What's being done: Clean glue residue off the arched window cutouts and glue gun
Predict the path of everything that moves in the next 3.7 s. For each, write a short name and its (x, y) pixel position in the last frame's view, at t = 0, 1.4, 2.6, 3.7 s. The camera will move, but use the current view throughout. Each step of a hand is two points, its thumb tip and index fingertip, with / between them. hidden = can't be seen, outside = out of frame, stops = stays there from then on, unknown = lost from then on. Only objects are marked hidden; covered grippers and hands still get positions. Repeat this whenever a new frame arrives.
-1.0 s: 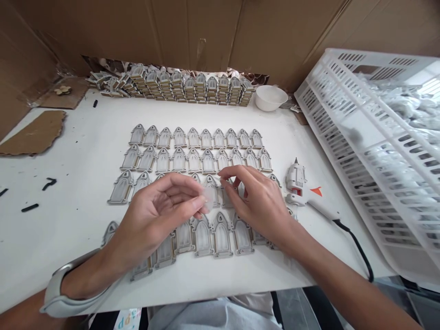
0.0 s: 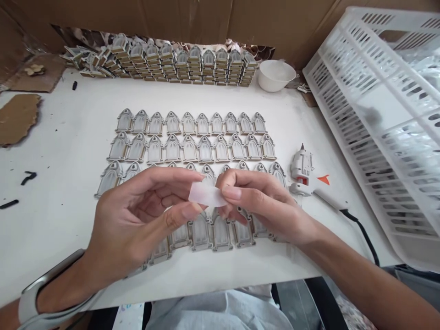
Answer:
left hand: (212, 199)/(200, 181) (208, 211)/(196, 186) (191, 197)/(200, 195) (201, 192)/(198, 178)
right hand: (216, 195)/(229, 213) (217, 199)/(228, 212) (210, 199)/(212, 194) (209, 192)/(210, 194)

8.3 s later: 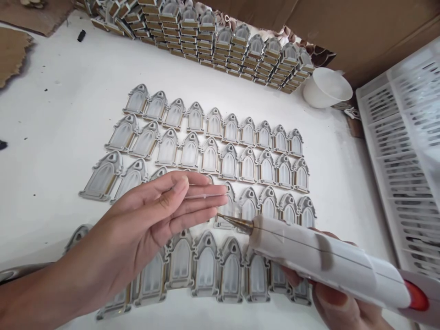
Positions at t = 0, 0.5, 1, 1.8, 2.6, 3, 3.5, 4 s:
white hot glue gun with orange trigger: hidden hidden (344, 260) hidden (335, 254) (319, 263) (291, 224) (346, 228)
translucent arched window film: (199, 192) (204, 195) (206, 202) (207, 204) (206, 202) (204, 198) (198, 180) hidden
left hand: (192, 176)/(210, 187) (203, 188)/(207, 178) (202, 197)/(189, 178) (206, 195)/(192, 177) (206, 193)/(192, 178) (208, 190)/(191, 174) (195, 177)/(174, 156) (174, 151)/(159, 134)

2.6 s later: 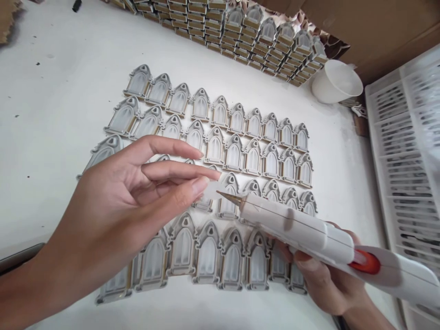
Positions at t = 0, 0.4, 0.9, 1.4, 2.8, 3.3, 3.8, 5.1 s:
white hot glue gun with orange trigger: (333, 247) (324, 260) (348, 258) (398, 264) hidden hidden hidden (356, 242)
translucent arched window film: (212, 190) (211, 186) (204, 167) hidden hidden hidden hidden (217, 169)
left hand: (213, 181)/(198, 165) (215, 177)/(197, 161) (204, 161)/(179, 142) (181, 134)/(164, 116) (215, 200)/(220, 179) unknown
right hand: (281, 250)/(284, 258) (280, 245)/(278, 253) (291, 228)/(292, 241) (348, 237)/(352, 222) outside unknown

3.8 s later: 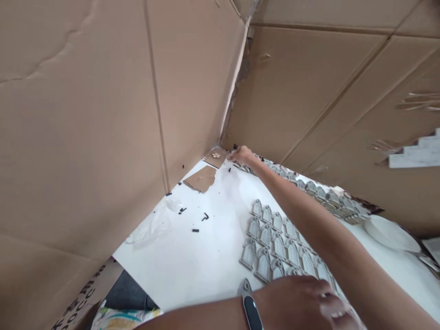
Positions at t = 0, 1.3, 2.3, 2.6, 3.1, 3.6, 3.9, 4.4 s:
translucent arched window film: hidden (340, 281) hidden hidden hidden (345, 289) (351, 301) (349, 310)
left hand: (331, 324)/(338, 312) (350, 287)/(322, 271) (332, 299)/(356, 308) (336, 295)/(357, 307) (336, 289)/(347, 295) (339, 285)/(345, 287) (347, 297)/(343, 293) (341, 300)/(328, 289)
right hand: (224, 157)/(229, 154) (388, 297)/(384, 297) (327, 208)/(322, 201) (356, 312)/(352, 301) (341, 307)/(340, 299) (368, 316)/(357, 310) (386, 319)/(375, 304) (389, 327)/(378, 301)

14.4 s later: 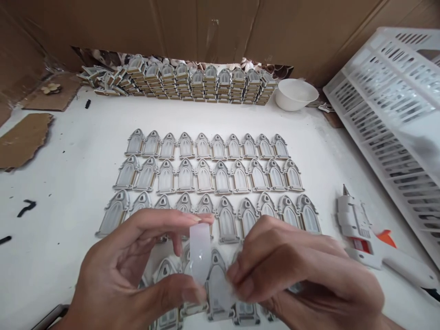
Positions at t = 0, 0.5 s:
translucent arched window film: (200, 253) (209, 269)
translucent arched window film: (221, 289) (242, 302)
left hand: (209, 285)/(187, 229) (214, 290)/(199, 242)
right hand: (238, 293)/(239, 315) (246, 293)/(255, 315)

